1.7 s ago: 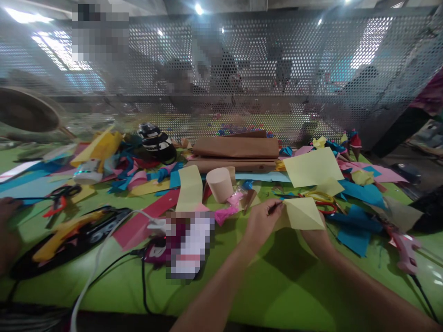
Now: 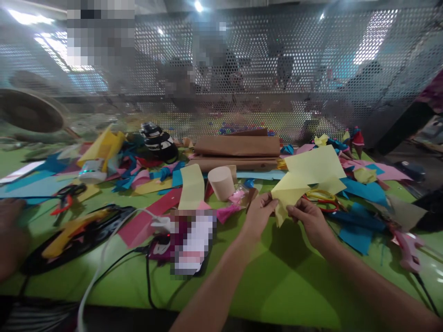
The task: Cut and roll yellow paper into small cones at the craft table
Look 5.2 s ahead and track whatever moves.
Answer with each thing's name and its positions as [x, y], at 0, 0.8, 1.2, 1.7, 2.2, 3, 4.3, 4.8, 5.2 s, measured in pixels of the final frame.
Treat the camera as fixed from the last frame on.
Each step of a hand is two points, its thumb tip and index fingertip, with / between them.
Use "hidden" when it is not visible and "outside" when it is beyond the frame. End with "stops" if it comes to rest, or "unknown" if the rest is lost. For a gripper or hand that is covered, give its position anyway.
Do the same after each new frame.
small folded yellow paper: [288, 197] [297, 191] [299, 191] [295, 193] [295, 208] [300, 222] stops
left hand: [281, 201]/[283, 199] [286, 208]/[286, 205] [288, 209]/[288, 208] [274, 198]/[276, 207] [282, 210]/[283, 215] [286, 211]/[281, 219] [282, 209]/[284, 202] [281, 209]/[286, 202] [278, 204]/[281, 202]
right hand: [288, 207]/[294, 212] [293, 202]/[295, 204] [295, 202]/[297, 205] [297, 199]/[298, 191] [295, 204]/[295, 206] [293, 208]/[294, 211] [297, 203]/[298, 207] [297, 203]/[298, 209] [295, 205]/[292, 201]

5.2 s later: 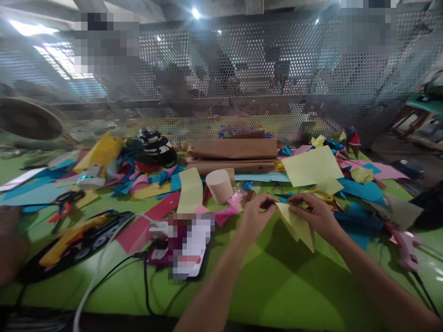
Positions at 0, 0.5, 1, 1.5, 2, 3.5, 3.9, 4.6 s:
small folded yellow paper: [298, 223] [300, 230] [300, 230] [300, 234] [300, 232] [301, 234] [301, 234] [292, 216]
left hand: [275, 206]/[278, 204] [284, 210]/[283, 204] [284, 210]/[287, 206] [282, 209]/[282, 209] [285, 210]/[284, 210] [284, 207]/[286, 207] [285, 208]/[288, 208] [272, 197]/[273, 197]

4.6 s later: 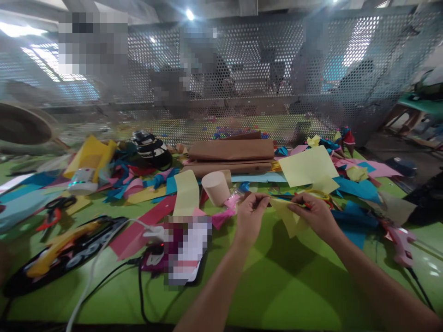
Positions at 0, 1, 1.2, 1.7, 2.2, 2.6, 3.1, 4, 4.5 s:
small folded yellow paper: [289, 216] [293, 223] [295, 227] [289, 216] [291, 223] [285, 217] [283, 200] [286, 203] [287, 203]
left hand: [269, 198]/[270, 198] [271, 199]/[272, 200] [282, 210]/[284, 207] [277, 208]/[277, 210] [282, 213]/[283, 216] [277, 207]/[280, 213] [271, 200]/[274, 203] [272, 199]/[276, 199] [274, 203]/[279, 199]
right hand: [289, 204]/[293, 207] [289, 207]/[289, 211] [287, 210]/[288, 214] [289, 206]/[295, 211] [287, 208]/[288, 213] [292, 203]/[287, 199] [295, 201]/[294, 188] [287, 209]/[285, 193] [292, 204]/[288, 188]

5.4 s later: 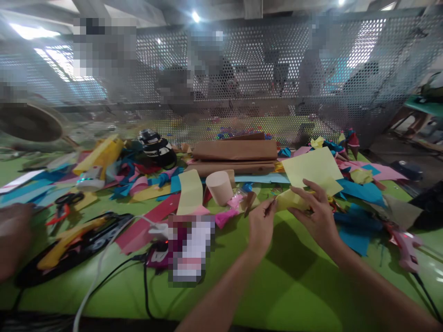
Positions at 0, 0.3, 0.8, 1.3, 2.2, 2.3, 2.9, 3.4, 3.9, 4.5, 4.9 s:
small folded yellow paper: [289, 201] [287, 200] [286, 199] [288, 209] [290, 211] [290, 212] [292, 223] [292, 227] [283, 212] [290, 219] [292, 219]
left hand: [276, 202]/[280, 200] [277, 203]/[281, 200] [278, 204]/[282, 196] [283, 208]/[290, 200] [281, 208]/[289, 203] [282, 208]/[289, 204] [285, 210]/[285, 209] [282, 209]/[283, 209] [275, 201]/[271, 201] [281, 205]/[276, 208] [281, 206]/[278, 207]
right hand: [293, 206]/[292, 190] [292, 206]/[288, 194] [291, 206]/[286, 197] [291, 207]/[287, 204] [296, 204]/[292, 200] [295, 204]/[290, 200] [291, 207]/[291, 210] [291, 211]/[291, 216] [298, 209]/[290, 195] [297, 209]/[296, 204] [294, 212]/[293, 203]

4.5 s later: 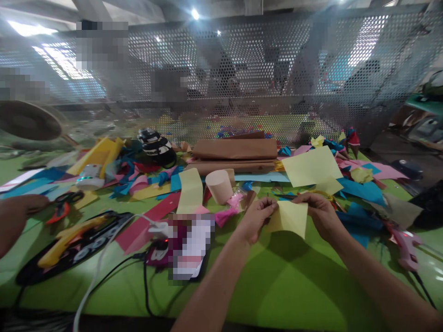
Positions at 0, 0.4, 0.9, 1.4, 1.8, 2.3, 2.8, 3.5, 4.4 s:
small folded yellow paper: [289, 218] [292, 218] [293, 220] [296, 222] [297, 221] [289, 205] [287, 208] [289, 214] [288, 218]
left hand: [281, 204]/[276, 207] [280, 205]/[278, 206] [283, 205]/[279, 208] [286, 207]/[282, 208] [285, 206]/[284, 209] [274, 201]/[277, 199] [281, 205]/[286, 202] [283, 208]/[289, 204] [283, 206]/[285, 205]
right hand: [297, 208]/[296, 203] [294, 210]/[293, 201] [297, 209]/[299, 209] [295, 210]/[292, 206] [298, 208]/[295, 209] [303, 202]/[295, 195] [290, 208]/[288, 205] stops

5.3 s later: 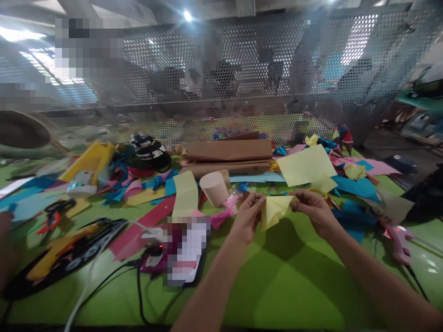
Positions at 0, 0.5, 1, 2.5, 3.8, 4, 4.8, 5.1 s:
small folded yellow paper: [276, 210] [278, 212] [278, 226] [280, 230] [271, 211] [272, 210] [273, 212] [276, 217]
left hand: [268, 197]/[264, 200] [269, 200]/[266, 202] [277, 206]/[275, 207] [280, 209]/[279, 209] [268, 199]/[264, 202] [268, 198]/[264, 202] [268, 199]/[264, 201] [273, 201]/[270, 205]
right hand: [292, 203]/[290, 196] [299, 202]/[297, 201] [284, 213]/[285, 218] [281, 214]/[286, 219] [285, 209]/[282, 201] [288, 204]/[287, 199] [288, 206]/[292, 208] [284, 209]/[284, 207]

